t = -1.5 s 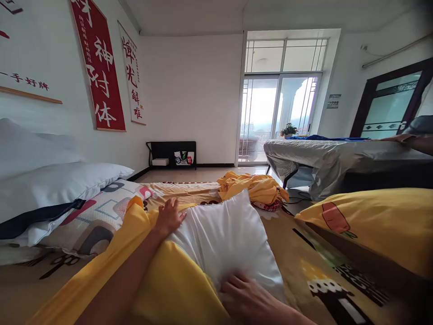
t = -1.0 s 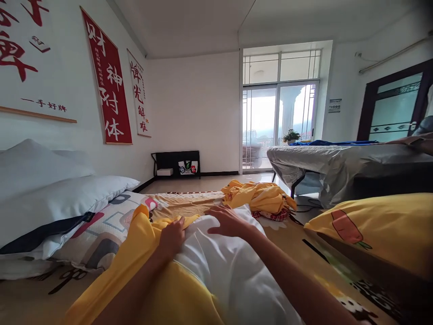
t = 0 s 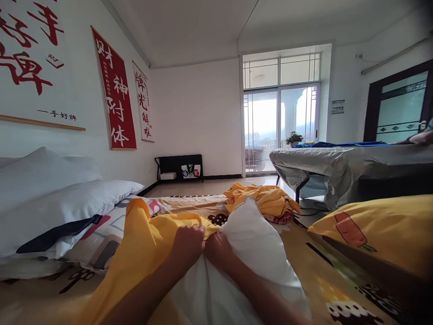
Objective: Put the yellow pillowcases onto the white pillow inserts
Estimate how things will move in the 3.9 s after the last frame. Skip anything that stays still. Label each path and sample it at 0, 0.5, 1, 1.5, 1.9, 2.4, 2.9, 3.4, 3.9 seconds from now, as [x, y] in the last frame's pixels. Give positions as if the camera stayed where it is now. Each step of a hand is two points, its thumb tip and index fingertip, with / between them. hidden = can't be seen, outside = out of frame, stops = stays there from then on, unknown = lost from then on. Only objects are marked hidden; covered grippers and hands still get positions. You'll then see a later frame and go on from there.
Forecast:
white pillow insert: [240, 271] [245, 276] [233, 281] [222, 212] [210, 261] [221, 269] [217, 267] [215, 298] [211, 287]
yellow pillowcase: [145, 253] [144, 262] [126, 281] [190, 172] [214, 221] [210, 224] [211, 220] [206, 225] [210, 223]
left hand: [200, 239]/[201, 239] [189, 280]/[189, 286] [202, 304]/[202, 317] [191, 211]/[190, 220] [172, 250]/[174, 254] [204, 299]/[210, 269] [170, 289]/[187, 270] [223, 263]/[236, 246] [165, 221]/[168, 219]
right hand: [201, 243]/[197, 243] [265, 242]/[267, 209] unknown

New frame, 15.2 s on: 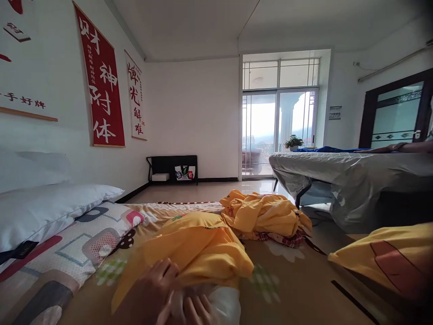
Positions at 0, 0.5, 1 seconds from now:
white pillow insert: [206, 302] [201, 304] [215, 308]
left hand: [162, 292]/[178, 282] [170, 275]/[187, 252] [183, 289]/[190, 296]

